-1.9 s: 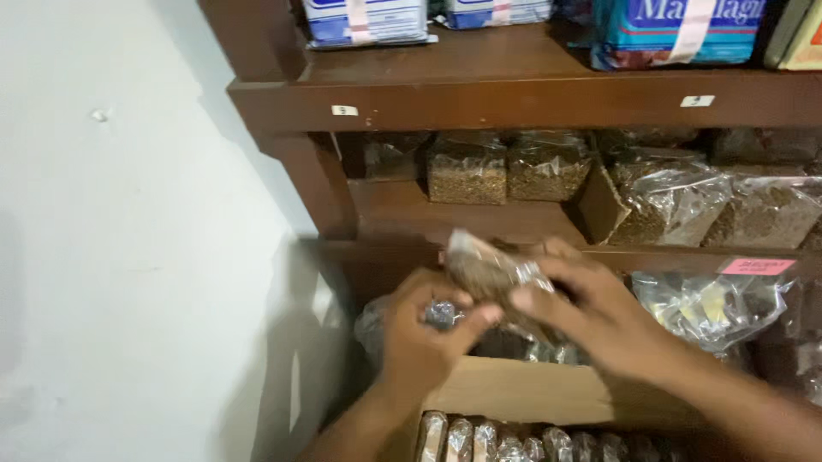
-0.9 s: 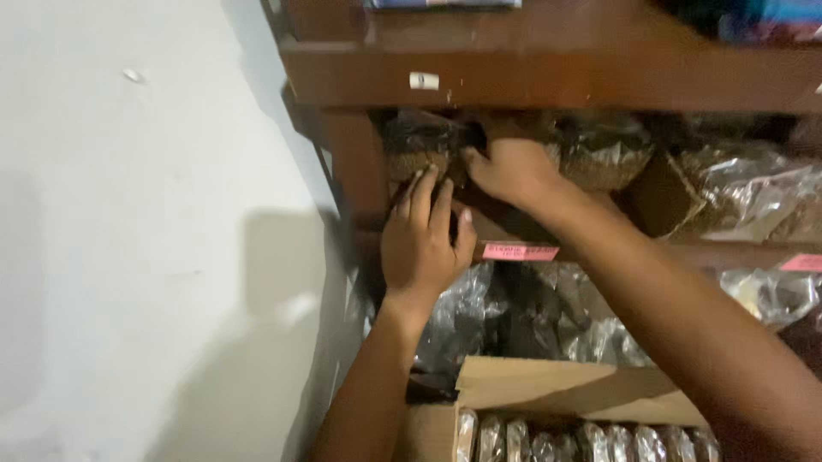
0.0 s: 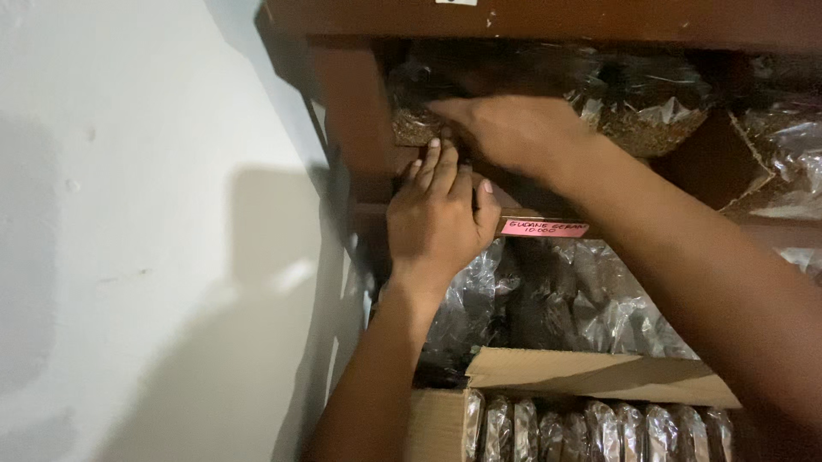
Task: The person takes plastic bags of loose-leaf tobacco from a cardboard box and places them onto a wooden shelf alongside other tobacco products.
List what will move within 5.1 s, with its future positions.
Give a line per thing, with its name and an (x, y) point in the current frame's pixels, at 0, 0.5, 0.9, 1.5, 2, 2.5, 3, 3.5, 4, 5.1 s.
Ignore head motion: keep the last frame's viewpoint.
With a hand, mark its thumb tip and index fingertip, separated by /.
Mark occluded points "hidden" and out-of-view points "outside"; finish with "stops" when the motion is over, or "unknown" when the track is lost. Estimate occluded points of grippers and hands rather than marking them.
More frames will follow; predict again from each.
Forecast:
clear plastic bag of tobacco: (424, 109) (426, 108) (429, 106) (432, 105) (440, 102) (438, 100) (435, 101) (433, 102) (444, 102) (440, 101)
left hand: (487, 186)/(467, 170) (485, 186)/(461, 194) (479, 191)/(462, 204) (482, 188)/(464, 161) (481, 188)/(464, 159) (481, 186)/(466, 161) (481, 185)/(463, 198) (481, 189)/(462, 167) (487, 184)/(474, 154) (574, 145)/(484, 93)
right hand: (468, 128)/(434, 107) (423, 133)/(420, 136) (416, 125)/(432, 144) (513, 158)/(442, 112) (552, 170)/(485, 135) (552, 153)/(484, 127) (418, 139)/(421, 143) (483, 151)/(451, 102) (574, 150)/(600, 68) (639, 151)/(657, 131)

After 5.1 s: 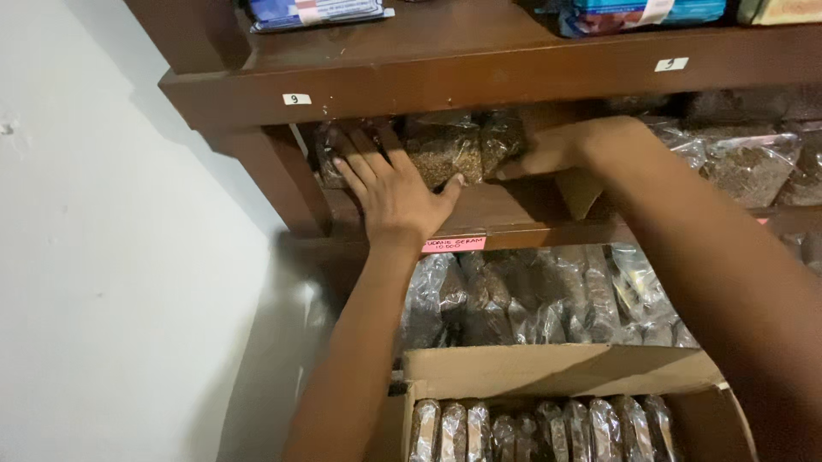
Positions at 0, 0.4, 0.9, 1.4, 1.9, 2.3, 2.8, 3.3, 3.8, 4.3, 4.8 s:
clear plastic bag of tobacco: hidden hidden hidden hidden hidden (668, 430) outside (671, 448) (660, 450) (656, 447) (675, 448)
left hand: (461, 177)/(385, 144) (448, 175)/(375, 133) (618, 421)/(600, 422) outside outside/(615, 461) outside/(616, 389) outside/(631, 453) outside/(667, 450) outside (652, 444)/(590, 451) outside
right hand: (501, 177)/(529, 159) (505, 185)/(533, 153) outside/(626, 461) (660, 436)/(638, 412) outside/(644, 433) outside/(698, 454) (691, 461)/(696, 436) outside/(646, 440) (692, 460)/(648, 442) outside/(647, 445) outside/(652, 444)

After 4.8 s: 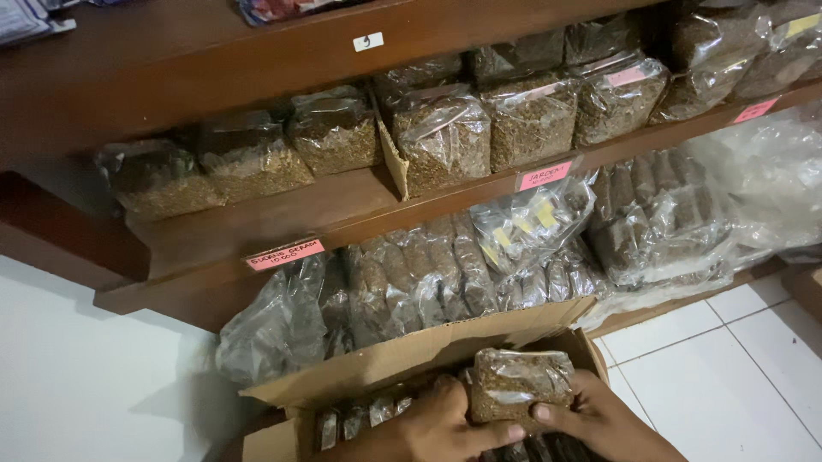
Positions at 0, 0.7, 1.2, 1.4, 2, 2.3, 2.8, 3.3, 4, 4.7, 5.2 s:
clear plastic bag of tobacco: (520, 389) (519, 388) (518, 393) (509, 404) (516, 414) (518, 426) (526, 421) (517, 397) (394, 350) (274, 215) (319, 164)
left hand: (519, 429)/(514, 407) (512, 417)/(505, 402) (514, 423)/(521, 388) (509, 419)/(503, 399) (514, 422)/(496, 400) (520, 435)/(481, 424) (503, 447)/(457, 427) (482, 426)/(478, 397) (365, 353)/(349, 343) (254, 210)/(231, 191) (310, 188)/(282, 162)
right hand: (533, 406)/(510, 389) (542, 412)/(533, 415) (539, 403)/(516, 369) (529, 415)/(514, 392) (534, 403)/(542, 409) (524, 417)/(532, 410) (532, 418)/(523, 387) (529, 413)/(512, 400) (463, 348)/(411, 305) (353, 202)/(296, 168) (363, 135)/(348, 120)

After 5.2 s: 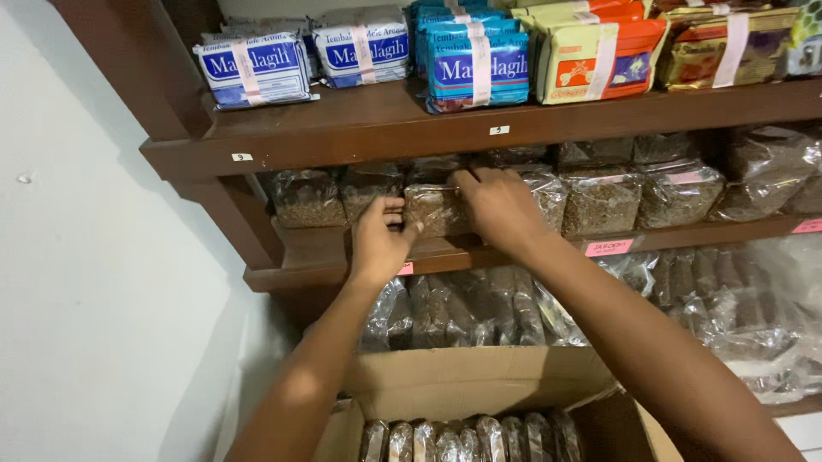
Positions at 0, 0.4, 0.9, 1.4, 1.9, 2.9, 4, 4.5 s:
left hand: (418, 228)/(401, 206) (421, 226)/(405, 204) (418, 228)/(412, 205) (420, 223)/(409, 208) (414, 223)/(410, 208) (403, 217)/(404, 207) outside/(505, 461) outside
right hand: (470, 195)/(460, 183) (461, 227)/(451, 185) (445, 210)/(443, 188) (454, 215)/(454, 200) (452, 224)/(456, 203) (450, 251)/(444, 196) (528, 447)/(510, 439) (562, 438)/(521, 421)

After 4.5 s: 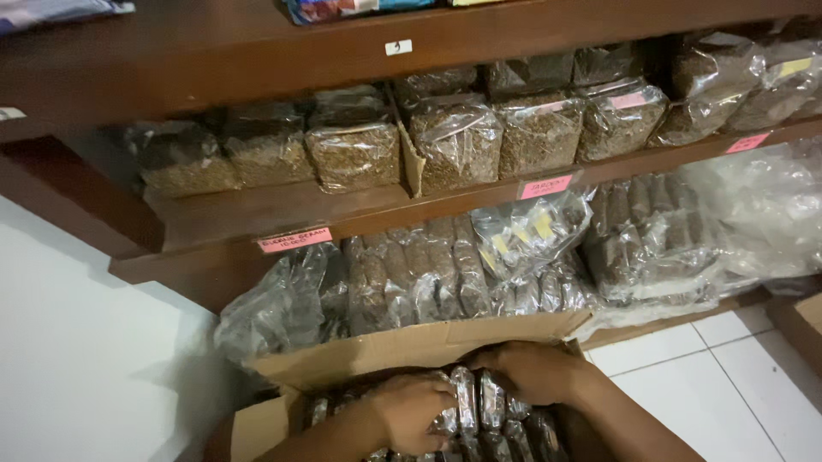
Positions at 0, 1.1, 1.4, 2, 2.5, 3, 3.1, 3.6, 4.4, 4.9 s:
clear plastic bag of tobacco: hidden (509, 386) (488, 418) (478, 394) (478, 404) (478, 389) (478, 382) (477, 390) (474, 376) (474, 379)
left hand: (444, 446)/(441, 418) (443, 447)/(453, 404) (477, 456)/(467, 396) (476, 408)/(465, 394) (477, 418)/(461, 403) (472, 423)/(463, 417) (475, 417)/(470, 414) (470, 433)/(481, 399) (479, 416)/(479, 397) (476, 411)/(469, 365)
right hand: (503, 379)/(465, 368) (508, 427)/(516, 423) (499, 378)/(507, 396) (483, 409)/(510, 397) (484, 399)/(495, 397) (492, 428)/(472, 363) (494, 422)/(474, 360) (490, 429)/(464, 399) (499, 428)/(462, 402) (490, 420)/(465, 394)

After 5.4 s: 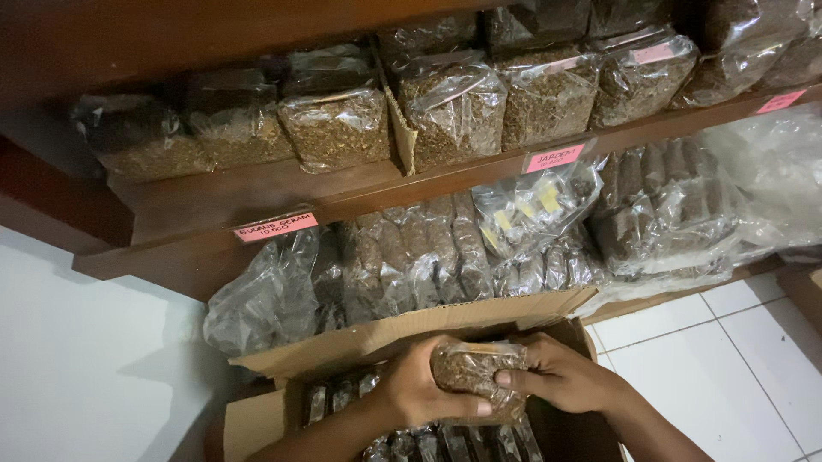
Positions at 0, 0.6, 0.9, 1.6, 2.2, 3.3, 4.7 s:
clear plastic bag of tobacco: (480, 379) (481, 377) (486, 374) (488, 378) (476, 374) (224, 161) (228, 141)
left hand: (486, 407)/(483, 365) (485, 381)/(479, 380) (491, 410)/(499, 367) (475, 410)/(475, 369) (459, 404)/(465, 372) (192, 182)/(153, 139) (224, 179)/(187, 144)
right hand: (497, 379)/(489, 387) (496, 403)/(493, 379) (499, 393)/(497, 367) (502, 421)/(494, 372) (503, 384)/(472, 343) (274, 174)/(255, 117) (239, 170)/(258, 126)

